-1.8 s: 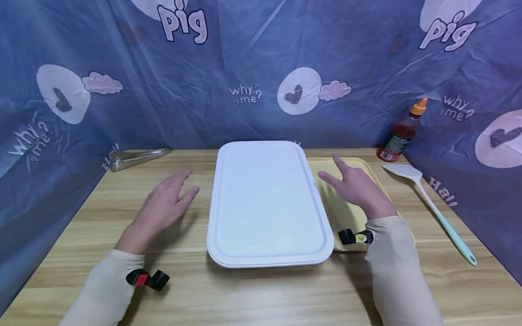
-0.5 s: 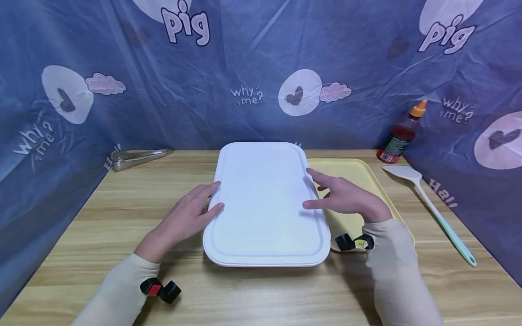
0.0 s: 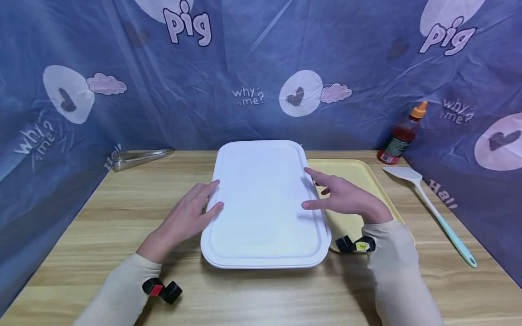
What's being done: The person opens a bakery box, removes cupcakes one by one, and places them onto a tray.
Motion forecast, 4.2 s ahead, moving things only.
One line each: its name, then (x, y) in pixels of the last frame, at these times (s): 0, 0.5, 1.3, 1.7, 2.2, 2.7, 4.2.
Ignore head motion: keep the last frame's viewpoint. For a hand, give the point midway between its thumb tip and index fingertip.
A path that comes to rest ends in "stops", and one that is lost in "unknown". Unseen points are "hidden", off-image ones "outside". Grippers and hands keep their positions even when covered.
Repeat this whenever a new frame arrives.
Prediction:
white plastic box lid: (263, 199) (258, 198) (232, 199) (200, 207) (158, 218) (136, 228) (149, 237)
left hand: (223, 194) (220, 191) (191, 188) (157, 198) (114, 214) (91, 222) (109, 228)
right hand: (308, 186) (306, 183) (283, 186) (251, 191) (206, 200) (179, 213) (174, 234)

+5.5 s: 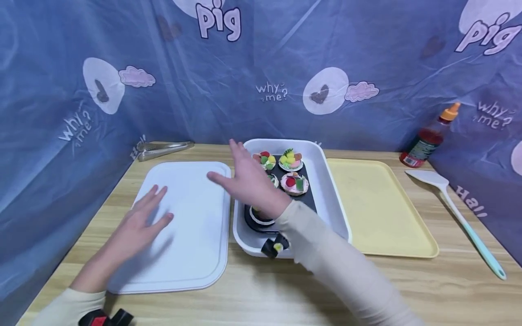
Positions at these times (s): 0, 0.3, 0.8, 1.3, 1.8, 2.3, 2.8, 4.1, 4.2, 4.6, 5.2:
tan cupcake with red, green and brown toppings: (264, 161) (264, 161) (264, 161) (264, 161) (262, 160) (261, 159) (261, 159) (262, 154) (262, 154) (266, 150) (282, 147)
left hand: (171, 201) (211, 199) (245, 194) stops
right hand: (223, 155) (244, 143) (255, 147) (260, 154) (260, 159) (261, 160) (261, 160) (260, 153) (260, 153) (264, 148) (278, 143)

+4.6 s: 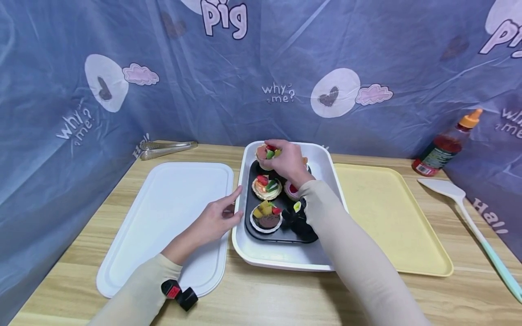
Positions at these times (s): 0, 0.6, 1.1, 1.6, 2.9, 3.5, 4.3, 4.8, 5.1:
tan cupcake with red, green and brown toppings: (268, 156) (285, 153) (294, 154) (303, 159) (365, 159) (360, 165) (355, 170) stops
right hand: (268, 151) (283, 147) (291, 149) (302, 154) (369, 152) (363, 160) (356, 163) stops

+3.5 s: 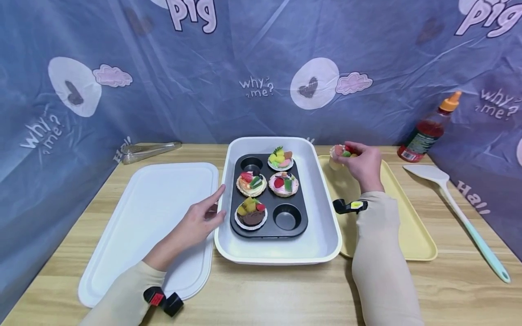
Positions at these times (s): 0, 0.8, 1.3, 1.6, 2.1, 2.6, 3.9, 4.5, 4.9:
right hand: (347, 150) (340, 154) (340, 155) (340, 155) (342, 153) (353, 143) (280, 135) (279, 143) (280, 148)

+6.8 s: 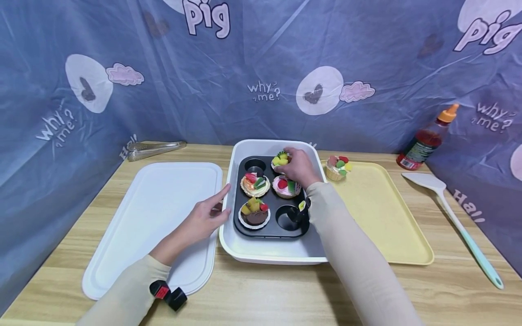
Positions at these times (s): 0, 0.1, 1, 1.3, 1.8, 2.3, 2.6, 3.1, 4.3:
brown cupcake with yellow fruit and green sprig: (282, 161) (282, 161) (281, 161) (281, 161) (282, 160) (284, 156) (287, 153) (297, 152) (333, 148)
right hand: (285, 159) (285, 159) (283, 159) (283, 159) (283, 158) (286, 152) (289, 149) (299, 147) (339, 141)

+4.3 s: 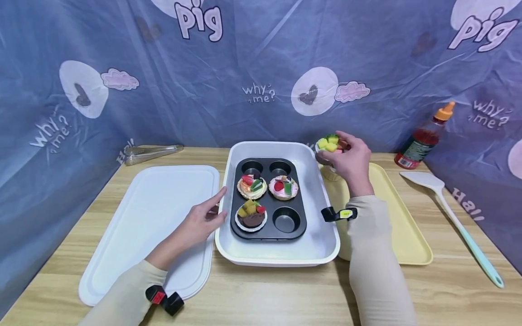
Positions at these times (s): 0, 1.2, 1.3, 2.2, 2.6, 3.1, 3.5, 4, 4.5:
brown cupcake with yellow fruit and green sprig: (329, 149) (366, 164) (366, 164) (366, 169) (366, 169) (362, 171) stops
right hand: (335, 141) (376, 156) (376, 158) (375, 162) (378, 159) (382, 140) (351, 130) (297, 140) (269, 158)

